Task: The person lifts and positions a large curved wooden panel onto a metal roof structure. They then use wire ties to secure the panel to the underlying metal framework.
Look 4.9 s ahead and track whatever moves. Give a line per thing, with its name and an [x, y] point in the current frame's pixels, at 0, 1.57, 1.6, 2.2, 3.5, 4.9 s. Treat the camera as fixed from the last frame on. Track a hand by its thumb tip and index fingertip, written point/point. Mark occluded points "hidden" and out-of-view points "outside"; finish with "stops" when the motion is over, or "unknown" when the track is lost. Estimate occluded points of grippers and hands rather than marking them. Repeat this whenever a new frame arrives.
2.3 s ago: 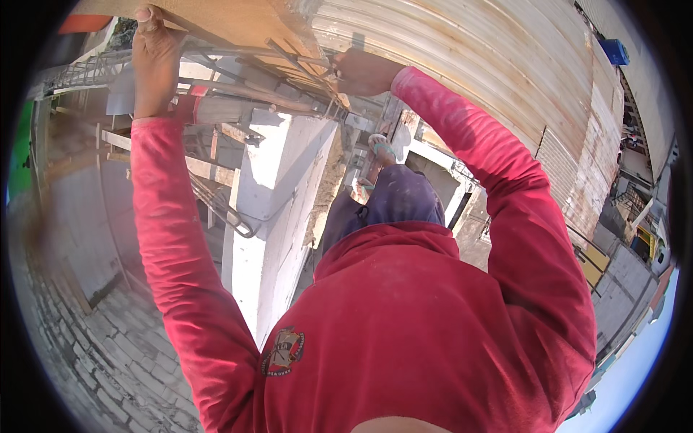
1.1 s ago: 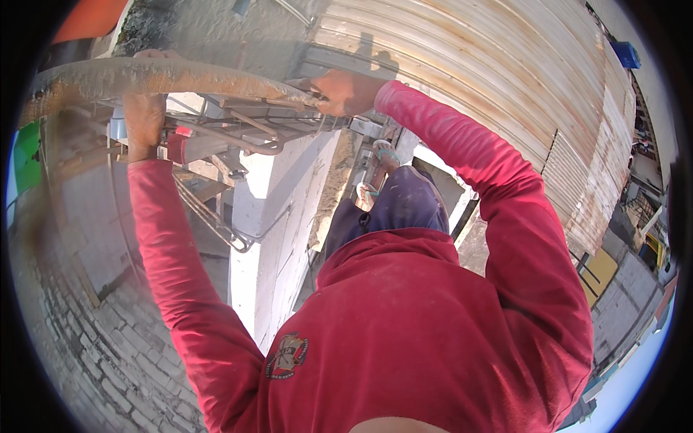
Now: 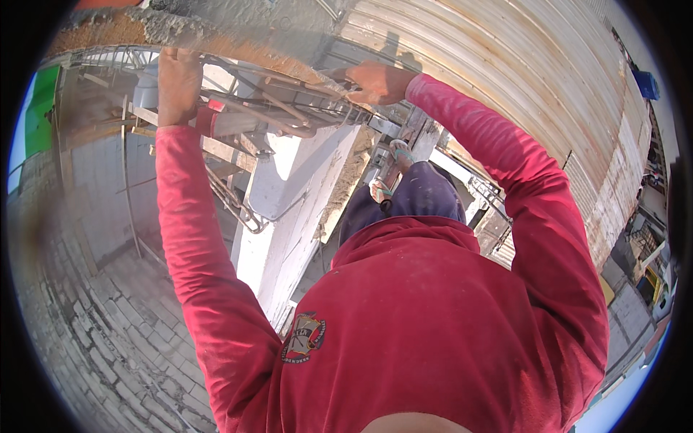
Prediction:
long plywood panel: [200, 41] [271, 89] [269, 91] [279, 85] [286, 84] [246, 101]
left hand: [206, 44]/[198, 40] [146, 83]/[171, 72] [144, 87]/[168, 76] [167, 76]/[173, 76] [215, 48]/[209, 58] [164, 74]/[178, 66]
right hand: [349, 96]/[350, 82] [335, 128]/[324, 87] [336, 129]/[324, 88] [350, 136]/[330, 98] [362, 125]/[343, 96] [336, 120]/[328, 88]

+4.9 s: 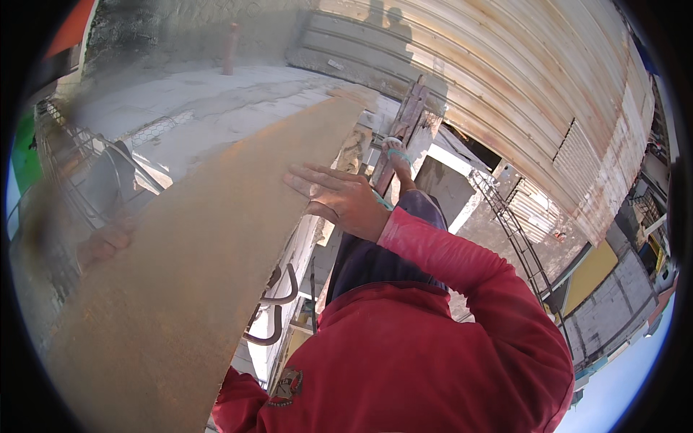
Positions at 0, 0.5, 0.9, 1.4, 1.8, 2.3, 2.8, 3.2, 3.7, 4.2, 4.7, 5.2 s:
long plywood panel: [195, 265] [121, 189] [205, 134] [230, 91] [233, 72] [161, 150] [73, 266] [99, 287] [147, 250] [156, 208] [136, 140] hidden
left hand: [103, 275]/[109, 259] [96, 241]/[105, 200] [103, 201]/[97, 161] [129, 148]/[136, 109] [123, 173]/[135, 113] [117, 213]/[131, 131] [95, 285]/[101, 162] [204, 342]/[198, 335] [339, 284]/[339, 272] [350, 272]/[346, 259] [376, 236]/[375, 231] [350, 248]/[350, 237]
right hand: [306, 212]/[288, 179] [309, 185]/[309, 163] [318, 175]/[336, 159] [325, 171]/[337, 153] [339, 159]/[346, 134] [328, 271]/[330, 179] [158, 329]/[175, 260] [151, 320]/[164, 256] [159, 306]/[146, 237] [242, 263]/[130, 289] [249, 162]/[121, 191] [152, 232]/[111, 156]

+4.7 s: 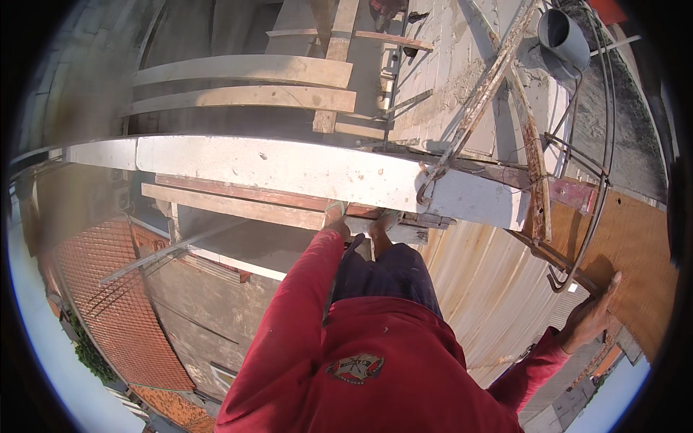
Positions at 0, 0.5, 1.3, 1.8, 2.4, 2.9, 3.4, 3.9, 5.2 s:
long plywood panel: [619, 254] [633, 258] hidden hidden hidden outside [185, 41] [172, 70] outside
left hand: [343, 230]/[344, 226] [368, 225]/[372, 219] unknown

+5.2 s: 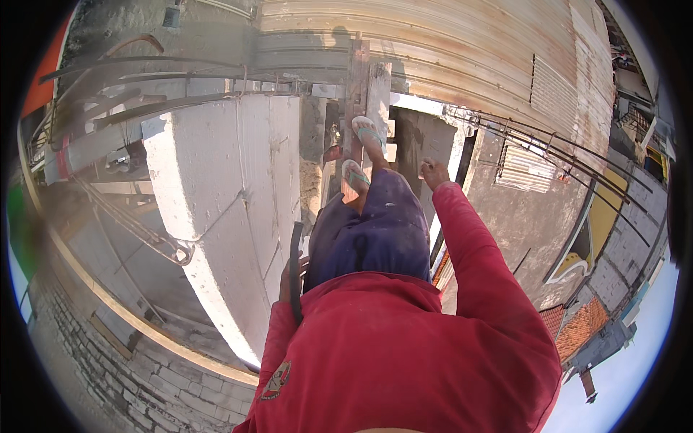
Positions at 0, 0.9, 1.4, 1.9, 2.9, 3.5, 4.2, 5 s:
metal pincers with red-banded handles: hidden hidden hidden hidden [339, 156] [350, 146] [398, 173] [313, 258]
bundle of thin tie wire: hidden hidden hidden hidden [356, 139] [370, 128] [382, 177] hidden
left hand: [294, 258]/[301, 252] [342, 235]/[333, 221] [348, 231]/[332, 211] [343, 221]/[329, 204] [344, 221]/[330, 212] [340, 218]/[329, 209] [384, 186]/[377, 176] [382, 185]/[389, 181]
right hand: [421, 164]/[419, 161] [402, 176]/[401, 176] [404, 156]/[404, 153] [408, 125]/[408, 124] [333, 150]/[342, 145] [354, 136]/[350, 139] [389, 165]/[380, 172] [285, 294]/[283, 276]

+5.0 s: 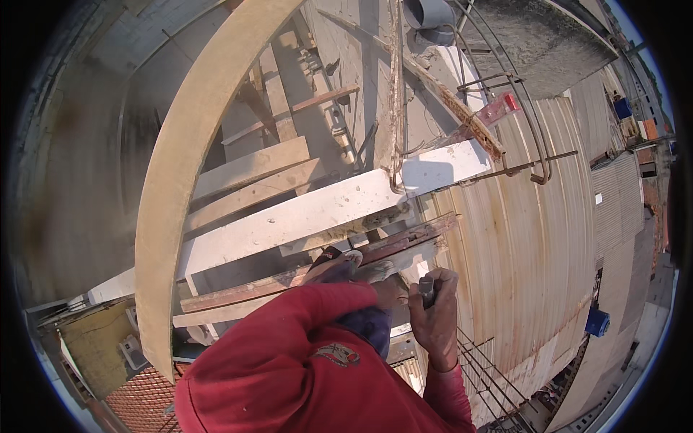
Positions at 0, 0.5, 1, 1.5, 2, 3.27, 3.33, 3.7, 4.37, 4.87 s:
metal pincers with red-banded handles: [427, 288] [314, 224] [314, 215] [287, 220] stops
bundle of thin tie wire: hidden hidden [458, 281] [465, 275] [459, 293] [480, 282] [482, 283] [490, 292] [511, 310] hidden
strand of tie wire: hidden hidden hidden hidden hidden [449, 322] [454, 326] [443, 370] hidden hidden
left hand: [406, 295]/[406, 297] [414, 296]/[417, 299] [422, 298]/[424, 302] [462, 291]/[459, 294] [454, 314]/[455, 309] [468, 300]/[463, 305] [471, 294]/[464, 300] [488, 298]/[482, 305] [499, 310]/[487, 316] unknown
right hand: [411, 286]/[428, 279] [250, 249]/[238, 221] [245, 254]/[236, 215] [425, 310]/[422, 311] [428, 326]/[424, 323] [450, 332]/[441, 330] [450, 336]/[441, 334] [443, 383]/[432, 382] unknown

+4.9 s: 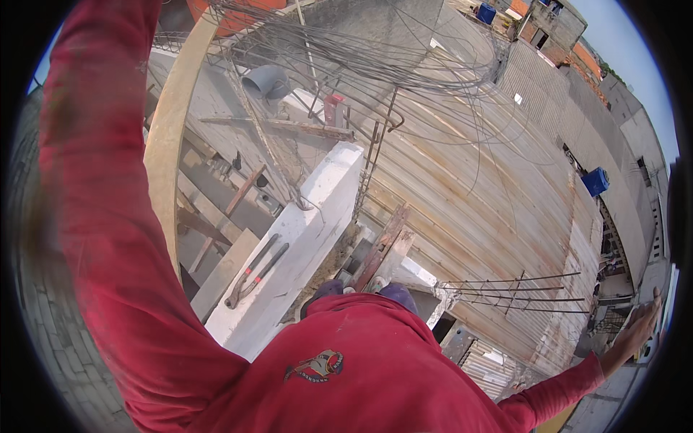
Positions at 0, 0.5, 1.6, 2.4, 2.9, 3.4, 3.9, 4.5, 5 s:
bundle of thin tie wire: [346, 56] [277, 110] [317, 93] [317, 93] [317, 93] [317, 93] [317, 93] [317, 93] hidden
strand of tie wire: hidden hidden [475, 86] [475, 108] [478, 125] [472, 106] [447, 137] [482, 181] [448, 158]
left hand: outside outside [465, 64]/[465, 76] [468, 113]/[469, 127] [475, 128]/[477, 141] [462, 109]/[467, 122] [439, 59]/[445, 69] [479, 94]/[479, 87] [462, 108]/[459, 94]
right hand: [658, 308]/[661, 292] [626, 184]/[620, 177] [484, 115]/[482, 107] [490, 95]/[485, 99] [490, 101]/[479, 105] [496, 109]/[478, 107] [496, 208]/[485, 219] [489, 256]/[484, 264] [456, 269]/[449, 276]

